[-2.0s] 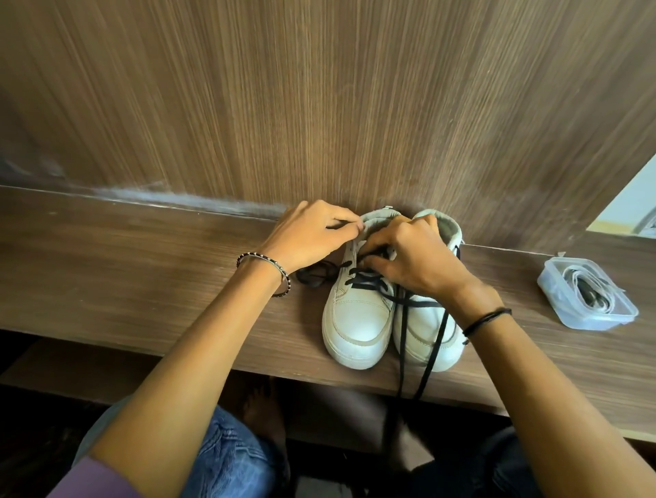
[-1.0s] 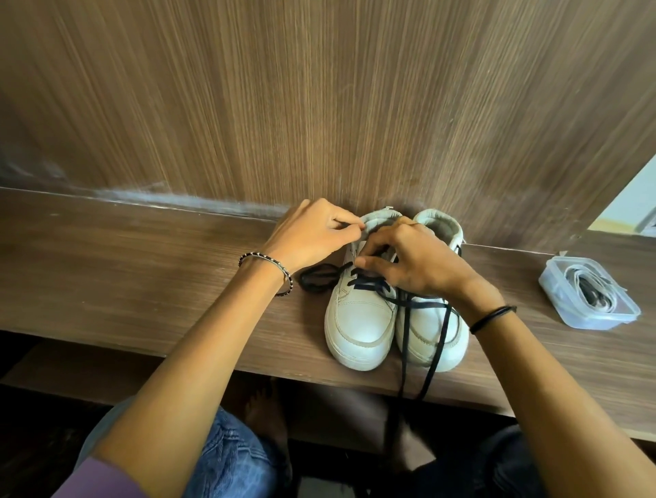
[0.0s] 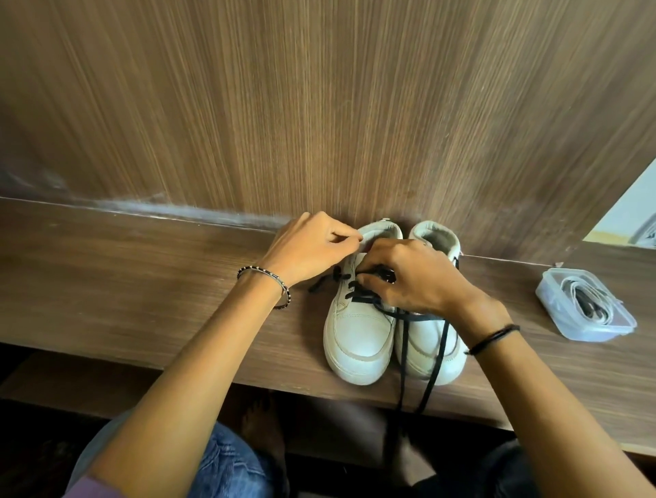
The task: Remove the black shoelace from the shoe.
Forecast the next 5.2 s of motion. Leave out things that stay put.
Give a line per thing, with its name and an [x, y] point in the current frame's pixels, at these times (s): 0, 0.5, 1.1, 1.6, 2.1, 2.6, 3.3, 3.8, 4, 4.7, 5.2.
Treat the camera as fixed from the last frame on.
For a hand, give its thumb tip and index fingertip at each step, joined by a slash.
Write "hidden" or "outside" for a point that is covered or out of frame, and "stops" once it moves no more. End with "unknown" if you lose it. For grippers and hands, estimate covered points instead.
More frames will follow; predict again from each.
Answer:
black shoelace: [371, 287] [396, 267] [373, 285] [398, 264] [374, 283] [372, 285] [393, 251] [382, 282] [375, 292] stops
white sneaker: [361, 311] [363, 310] [362, 310] [362, 311] [361, 311] [360, 309] [343, 309] [343, 310] [345, 308] [347, 304] [346, 302]
left hand: [356, 234]/[369, 235] [352, 242]/[366, 235] [356, 241]/[365, 228] [357, 250]/[370, 234] [355, 243]/[366, 230] [356, 247]/[363, 242] [339, 248]/[349, 239] [355, 277]/[362, 274] [357, 266]/[360, 264] [347, 256]/[352, 251] [357, 258]/[350, 268]
right hand: [360, 275]/[355, 274] [420, 214]/[418, 213] [359, 279]/[360, 277] [422, 212]/[423, 212] [362, 271]/[355, 262] [382, 263]/[376, 248] [389, 216]/[384, 221] [415, 176]/[374, 248] [396, 187]/[394, 224] [368, 234]/[373, 252] [366, 235]/[377, 248]

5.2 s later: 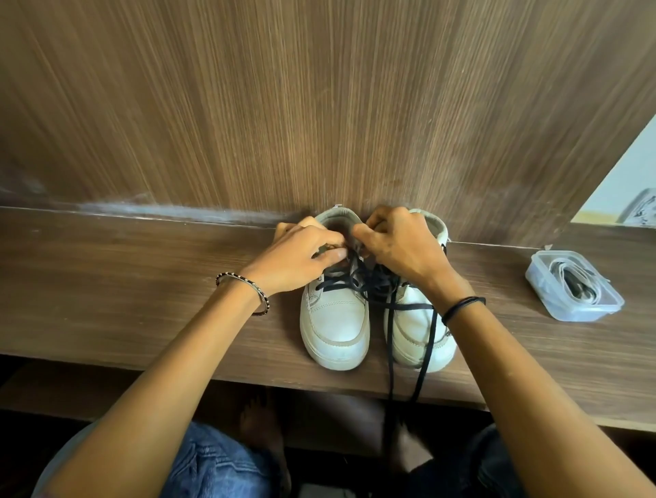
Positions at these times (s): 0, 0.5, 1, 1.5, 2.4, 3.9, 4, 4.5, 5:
black shoelace: [361, 280] [363, 283] [356, 280] [363, 284] [359, 281] [328, 257] [330, 258] [344, 283] [340, 248]
white sneaker: [335, 295] [336, 295] [335, 294] [335, 296] [335, 296] [318, 293] [323, 294] [338, 298] [336, 295]
left hand: [344, 249]/[338, 260] [353, 249]/[348, 262] [302, 210]/[323, 203] [351, 253]/[344, 258] [355, 255]/[354, 258] [305, 202]/[306, 216] [318, 199]/[314, 220] [355, 256]/[348, 264] [301, 188]/[308, 199]
right hand: [352, 226]/[364, 239] [359, 223]/[365, 237] [361, 224]/[367, 235] [358, 225]/[367, 235] [364, 226]/[372, 235] [358, 234]/[365, 241] [361, 233]/[369, 240] [370, 232]/[377, 240] [371, 235]/[378, 240]

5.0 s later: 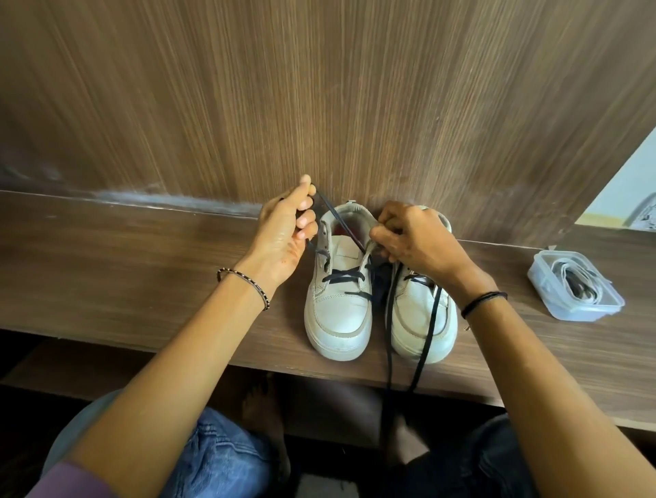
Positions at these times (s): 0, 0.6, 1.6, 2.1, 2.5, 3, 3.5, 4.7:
black shoelace: [344, 241] [350, 267] [334, 269] [330, 272] [324, 275] [328, 277] [336, 269] [346, 258]
left hand: [309, 182]/[315, 192] [360, 248]/[355, 249] [320, 233]/[307, 230] [323, 182]/[318, 226] [335, 215]/[345, 216] [333, 235]/[334, 232] [342, 244]/[348, 215] [329, 243]/[345, 217]
right hand: [375, 230]/[382, 234] [374, 227]/[381, 231] [379, 229]/[387, 234] [342, 256]/[345, 264] [334, 268]/[332, 271] [333, 266]/[334, 273] [354, 237]/[363, 254] [366, 189]/[366, 211]

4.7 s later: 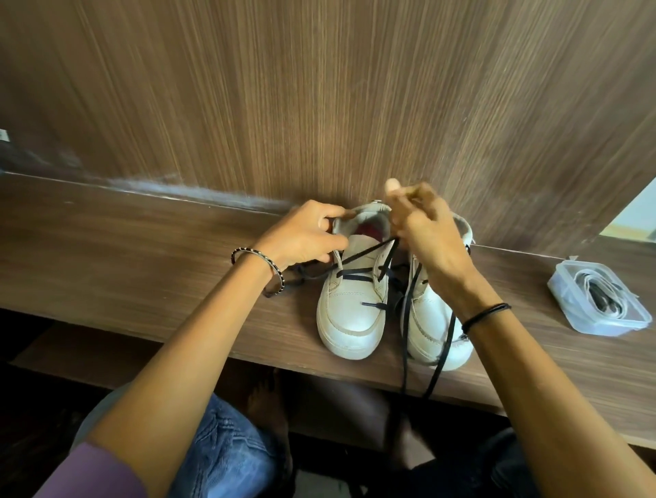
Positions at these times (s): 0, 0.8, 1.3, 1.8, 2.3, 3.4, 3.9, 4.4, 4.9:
black shoelace: [365, 259] [378, 236] [360, 272] [383, 238] [372, 268] [384, 255] [369, 272] [358, 272] [408, 238]
right hand: [390, 189]/[387, 211] [424, 186]/[420, 189] [351, 265]/[347, 262] [416, 212]/[420, 203] [348, 277]/[348, 266] [404, 223]/[401, 210] [353, 266]/[348, 268] [367, 258]/[363, 240] [412, 192]/[404, 197]

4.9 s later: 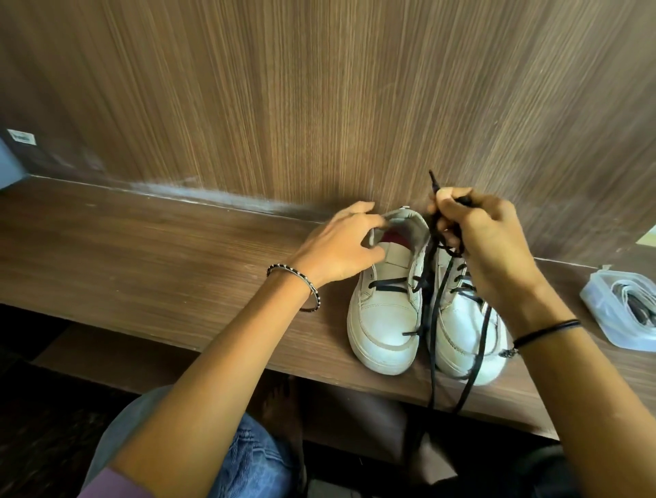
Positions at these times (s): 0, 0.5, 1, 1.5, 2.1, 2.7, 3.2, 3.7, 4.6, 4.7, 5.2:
black shoelace: [436, 244] [437, 259] [413, 273] [418, 288] [411, 286] [407, 286] [410, 287] [408, 287] [408, 298] [407, 298] [408, 288]
white sneaker: [388, 297] [389, 299] [378, 289] [381, 300] [381, 297] [381, 297] [380, 297] [381, 298] [377, 299] [376, 299] [378, 294]
left hand: [381, 248]/[389, 222] [406, 278]/[405, 283] [381, 259]/[379, 258] [396, 274]/[394, 273] [393, 276]/[400, 273] [386, 258]/[383, 266] [399, 259]/[406, 261] [399, 260]/[402, 265] [399, 267]/[401, 280] [403, 269]/[392, 283] [367, 211]/[371, 222]
right hand: [441, 197]/[433, 202] [447, 197]/[436, 222] [455, 211]/[437, 212] [456, 224]/[435, 220] [432, 202]/[429, 196] [412, 239]/[427, 241] [418, 240]/[431, 232] [416, 240]/[430, 231] [410, 244]/[429, 229] [405, 247]/[434, 242] [413, 250]/[430, 246]

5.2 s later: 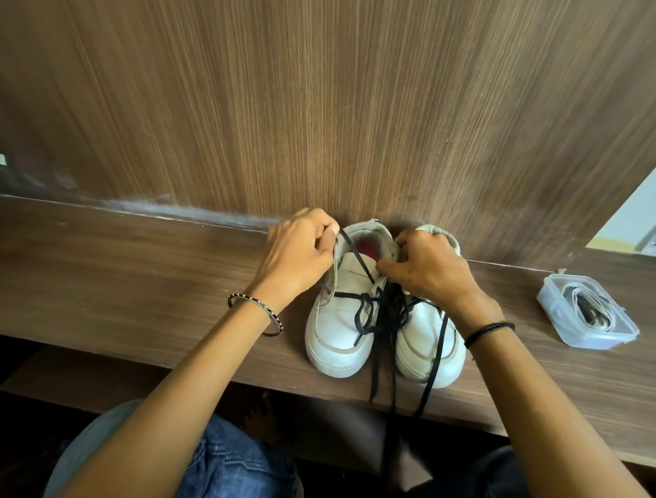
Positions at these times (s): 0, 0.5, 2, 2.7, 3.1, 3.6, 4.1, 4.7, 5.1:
black shoelace: [371, 298] [370, 304] [369, 308] [366, 294] [368, 300] [369, 308] [364, 309] [346, 303] [352, 305]
white sneaker: [345, 304] [347, 306] [350, 307] [350, 306] [352, 309] [353, 311] [352, 308] [357, 311] [356, 312]
left hand: [331, 225]/[335, 235] [368, 245]/[371, 257] [378, 276]/[372, 280] [341, 223]/[337, 236] [342, 208]/[338, 228] [376, 286]/[376, 286] [369, 259]/[357, 271] [294, 194]/[304, 202] [337, 219]/[339, 235]

